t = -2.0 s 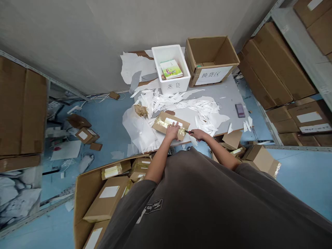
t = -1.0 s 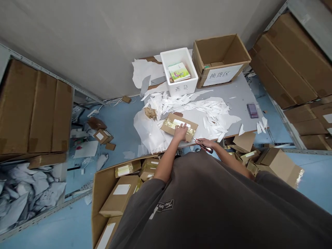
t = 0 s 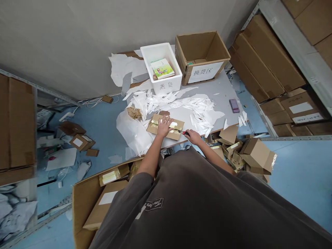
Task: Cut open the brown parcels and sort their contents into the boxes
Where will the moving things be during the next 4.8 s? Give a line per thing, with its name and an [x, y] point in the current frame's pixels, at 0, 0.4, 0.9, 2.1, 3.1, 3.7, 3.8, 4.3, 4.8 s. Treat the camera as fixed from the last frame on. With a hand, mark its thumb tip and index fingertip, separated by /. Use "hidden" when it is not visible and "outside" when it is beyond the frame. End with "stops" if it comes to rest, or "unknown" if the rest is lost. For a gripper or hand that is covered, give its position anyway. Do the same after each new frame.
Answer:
red and black utility knife: [184, 133] [185, 132] [191, 131] [210, 123] [207, 124] stops
left hand: [173, 128]/[173, 119] [175, 129]/[173, 119] [175, 128]/[172, 118] [179, 124]/[172, 118] [153, 127]/[153, 123] [169, 135]/[167, 135] [170, 134]/[167, 136] [167, 132]/[166, 134] [175, 149]/[172, 143]
right hand: [186, 135]/[186, 133] [185, 133]/[186, 132] [192, 132]/[193, 131] [210, 118]/[208, 123] unknown

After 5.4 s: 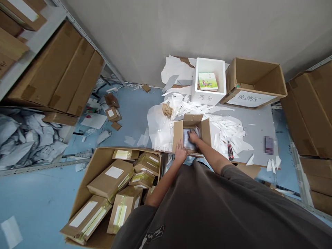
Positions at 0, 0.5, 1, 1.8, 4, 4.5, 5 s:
small flat brown parcel: [191, 135] [191, 135] [189, 135] [179, 133] stops
blue illustrated book: [189, 140] [189, 141] [199, 139] [236, 133] [212, 139] [210, 138] [217, 138]
white foam wrapping sleeve: [189, 140] [189, 142] [199, 138] [226, 130] [200, 136] [197, 135] [202, 142]
left hand: [189, 154]/[188, 153] [189, 153]/[188, 153] [186, 152]/[185, 151] [178, 148]/[181, 142] [202, 145]/[198, 140] unknown

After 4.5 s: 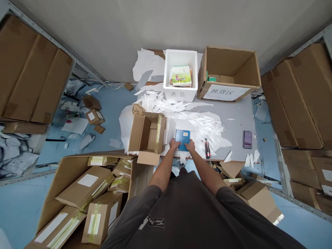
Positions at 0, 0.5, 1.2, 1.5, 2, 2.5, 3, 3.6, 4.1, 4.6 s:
blue illustrated book: [182, 140] [186, 139] [191, 124] [191, 116] [191, 122] [190, 114] [191, 117] [182, 105] [182, 95] [181, 74]
white foam wrapping sleeve: [178, 135] [183, 140] stops

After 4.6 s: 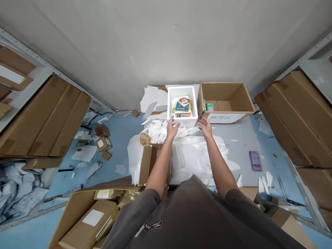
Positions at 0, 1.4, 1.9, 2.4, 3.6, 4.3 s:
small flat brown parcel: [152, 165] [152, 165] [159, 175] [164, 165] [316, 233] outside
white foam wrapping sleeve: [187, 159] [194, 160] [166, 145] [171, 156] [275, 195] hidden
left hand: [179, 123]/[173, 116] [189, 173]/[193, 166] [152, 183]/[156, 178] [156, 184]/[158, 180] [263, 222]/[264, 223] [265, 219]/[272, 210]
right hand: [199, 122]/[201, 118] [197, 168]/[196, 165] [163, 160]/[163, 157] [151, 175]/[155, 170] outside [307, 244]/[317, 233]

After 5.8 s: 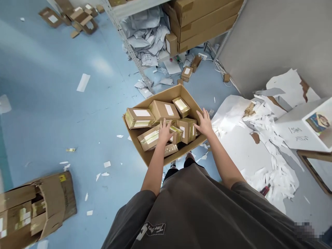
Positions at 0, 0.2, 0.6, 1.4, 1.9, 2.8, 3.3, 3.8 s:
larger brown parcel with yellow tape: [164, 111] [164, 111] [163, 110] [168, 113] [171, 112] [261, 156] [255, 155] [271, 153]
left hand: [173, 133]/[171, 121] [168, 120]/[162, 110] [174, 118]/[170, 109] [172, 120]/[158, 112] [175, 129]/[160, 115] [238, 160]/[247, 146] [239, 164]/[246, 152] unknown
right hand: [193, 125]/[196, 111] [187, 117]/[188, 106] [182, 117]/[181, 106] [178, 123]/[174, 110] [181, 131]/[180, 115] [244, 174]/[266, 171] [243, 173]/[256, 163] [274, 168]/[282, 164]

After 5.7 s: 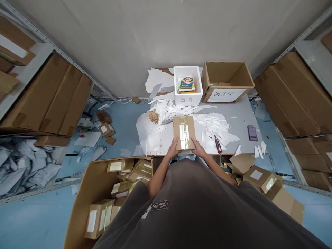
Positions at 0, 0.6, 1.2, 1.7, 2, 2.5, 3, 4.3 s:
red and black utility knife: [218, 145] [218, 145] [218, 145] [218, 145] [218, 143] [217, 141] [207, 123] hidden
larger brown parcel with yellow tape: [184, 133] [186, 127] [187, 135] [185, 137] [185, 137] [189, 134] stops
left hand: [183, 152]/[178, 136] [179, 125]/[171, 118] [178, 128]/[171, 120] [181, 142]/[177, 131] [181, 147]/[181, 131] [184, 143]/[179, 124] [191, 142]/[183, 125] [190, 142]/[184, 125]

